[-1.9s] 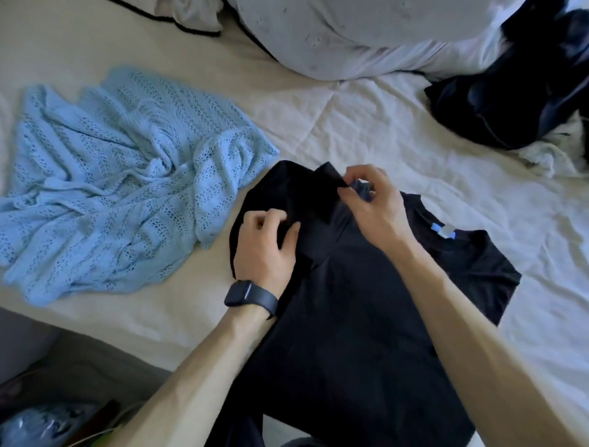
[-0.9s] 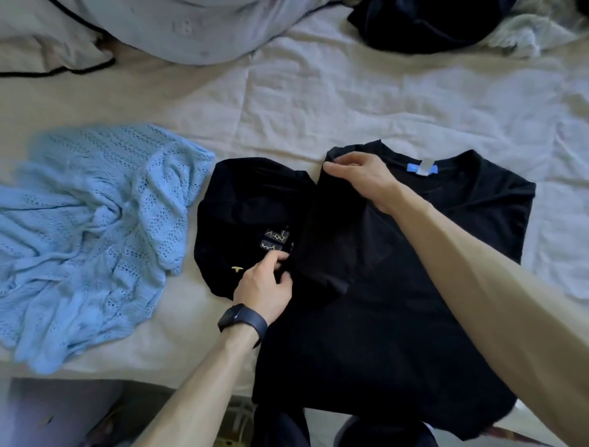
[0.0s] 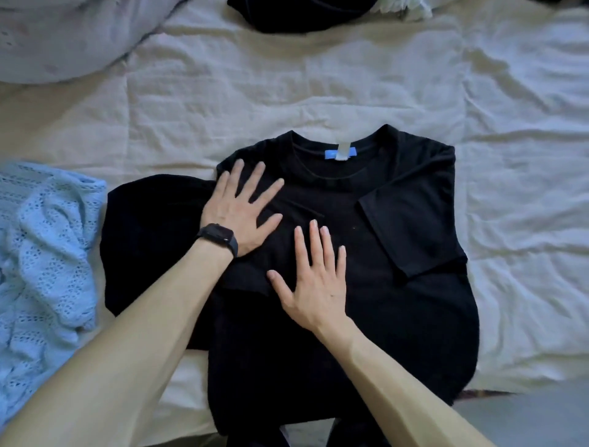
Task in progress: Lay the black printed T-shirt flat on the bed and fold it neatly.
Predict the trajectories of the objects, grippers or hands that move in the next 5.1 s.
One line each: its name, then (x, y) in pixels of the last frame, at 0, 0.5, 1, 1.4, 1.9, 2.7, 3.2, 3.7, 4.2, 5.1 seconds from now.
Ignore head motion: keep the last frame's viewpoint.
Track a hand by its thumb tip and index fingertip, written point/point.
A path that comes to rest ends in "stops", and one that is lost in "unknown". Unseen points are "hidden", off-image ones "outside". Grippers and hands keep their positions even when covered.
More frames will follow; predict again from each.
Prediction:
black T-shirt with butterfly print: (348, 286) (345, 290) (345, 302) (345, 309) (376, 402) outside (408, 418) (357, 295) (359, 281) (355, 278)
left hand: (280, 214)/(279, 177) (293, 289)/(299, 249) (249, 384)/(223, 360) (250, 432)/(240, 436) outside outside (202, 441)/(202, 431) (219, 231)/(212, 234) (219, 206)/(214, 210) (222, 362)/(202, 383)
right hand: (274, 268)/(303, 228) (313, 331)/(331, 293) (434, 383)/(473, 373) (435, 408)/(437, 396) outside outside outside (474, 205)/(470, 210) (478, 192)/(471, 199) (480, 318)/(482, 329)

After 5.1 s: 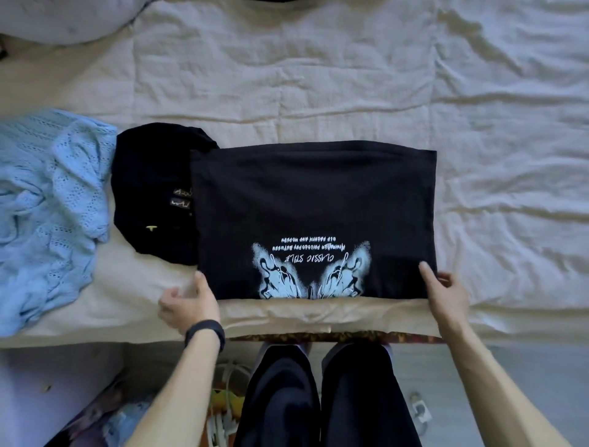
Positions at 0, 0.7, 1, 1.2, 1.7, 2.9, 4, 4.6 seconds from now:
black T-shirt with butterfly print: (315, 221) (333, 243) (331, 242) (331, 240) (329, 238) (350, 242) (371, 246) (345, 245)
left hand: (198, 275)/(184, 291) (221, 312)/(225, 314) (243, 287)/(224, 276) (313, 269)/(308, 237) (315, 217)/(312, 188) (435, 318)/(436, 292) (427, 275)/(419, 282) (397, 279)/(390, 284)
right hand: (422, 262)/(428, 276) (457, 305)/(459, 310) (413, 290)/(434, 281) (325, 263)/(332, 235) (340, 211)/(346, 181) (484, 263)/(487, 233) (485, 247)/(476, 234) (439, 217)/(439, 212)

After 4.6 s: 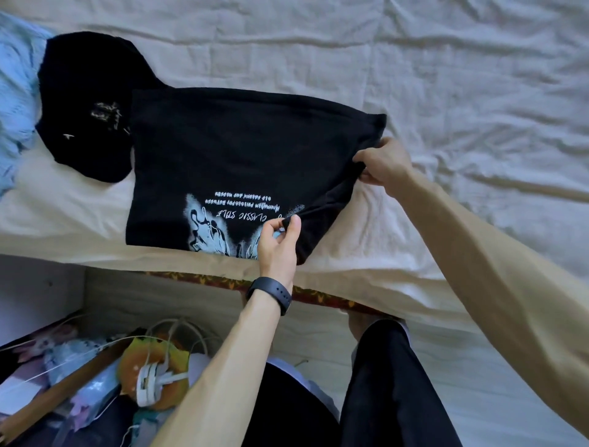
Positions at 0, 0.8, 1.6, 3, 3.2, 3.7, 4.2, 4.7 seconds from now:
black T-shirt with butterfly print: (248, 173) (165, 177) (169, 169) (190, 264) (165, 252) (191, 213) (197, 209) (207, 211)
left hand: (295, 215)/(291, 222) (134, 235)/(136, 241) (143, 239)/(132, 236) (128, 318)/(125, 293) (103, 292)/(115, 280) (143, 178)/(146, 194) (159, 182)/(148, 167) (208, 216)/(213, 185)
right hand: (358, 162)/(359, 157) (140, 136)/(145, 126) (149, 210)/(160, 201) (230, 324)/(243, 314) (220, 297)/(220, 290) (244, 186)/(248, 197) (243, 181)/(266, 187) (218, 211)/(229, 184)

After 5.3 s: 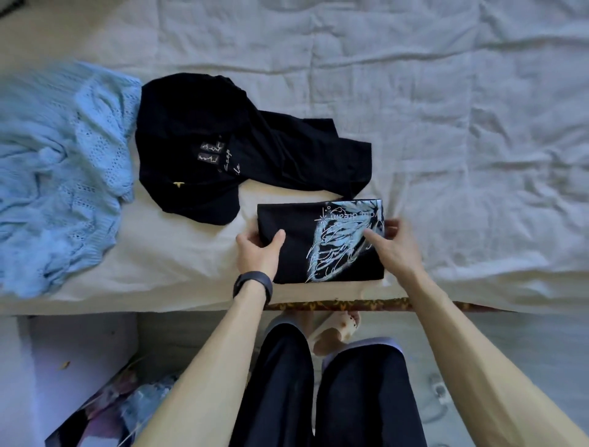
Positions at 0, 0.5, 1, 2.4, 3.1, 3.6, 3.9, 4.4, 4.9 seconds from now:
black T-shirt with butterfly print: (321, 241) (322, 242) outside hidden hidden outside outside outside outside
left hand: (281, 232)/(260, 234) (278, 235)/(270, 222) outside/(565, 237) unknown
right hand: (363, 229)/(380, 225) (372, 232)/(375, 219) outside unknown

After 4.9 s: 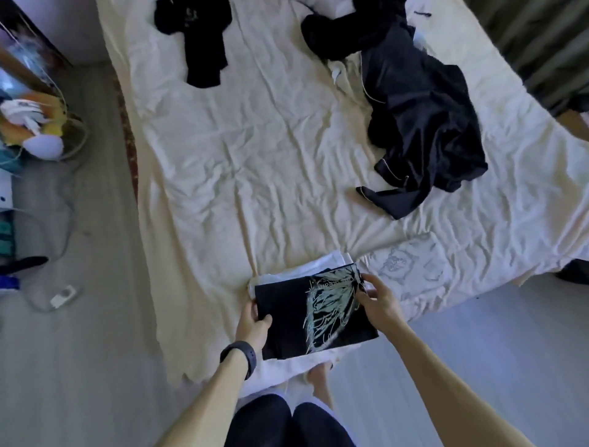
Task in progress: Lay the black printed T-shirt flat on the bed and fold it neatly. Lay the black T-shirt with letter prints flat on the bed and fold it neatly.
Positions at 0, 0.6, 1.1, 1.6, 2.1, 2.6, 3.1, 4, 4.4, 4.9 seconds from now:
black T-shirt with butterfly print: (315, 312) (311, 298) (310, 297) (307, 296) (309, 298) (318, 287) stops
left hand: (268, 316)/(264, 301) (272, 305)/(265, 285) (312, 305)/(303, 278) (305, 301)/(294, 275) (302, 299)/(295, 274) (287, 304)/(289, 285) outside/(59, 367) unknown
right hand: (357, 289)/(358, 275) (345, 272)/(347, 264) (326, 284)/(325, 264) (320, 280)/(320, 261) (329, 277)/(320, 261) (393, 346)/(384, 317) outside unknown

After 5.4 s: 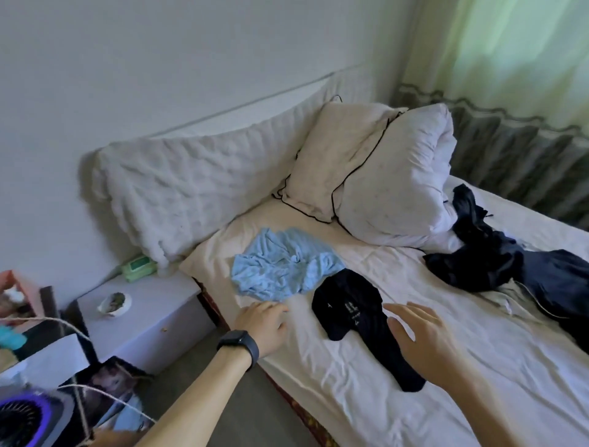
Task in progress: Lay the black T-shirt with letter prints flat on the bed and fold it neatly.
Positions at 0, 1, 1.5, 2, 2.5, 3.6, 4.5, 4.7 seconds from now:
black T-shirt with letter prints: (359, 315) (359, 315) (347, 310) (384, 281) (471, 312) (499, 270) (470, 238) (445, 240)
left hand: (286, 319)/(289, 305) (283, 291)/(289, 279) (285, 288)/(290, 278) (381, 257)/(373, 241) (443, 225)/(453, 225) (517, 182)/(499, 184) (444, 135)/(451, 135) (425, 139)/(426, 136)
right hand: (392, 322)/(385, 308) (333, 285)/(338, 281) (347, 277)/(349, 279) (396, 255)/(391, 245) (586, 293)/outside outside outside (573, 248)/outside

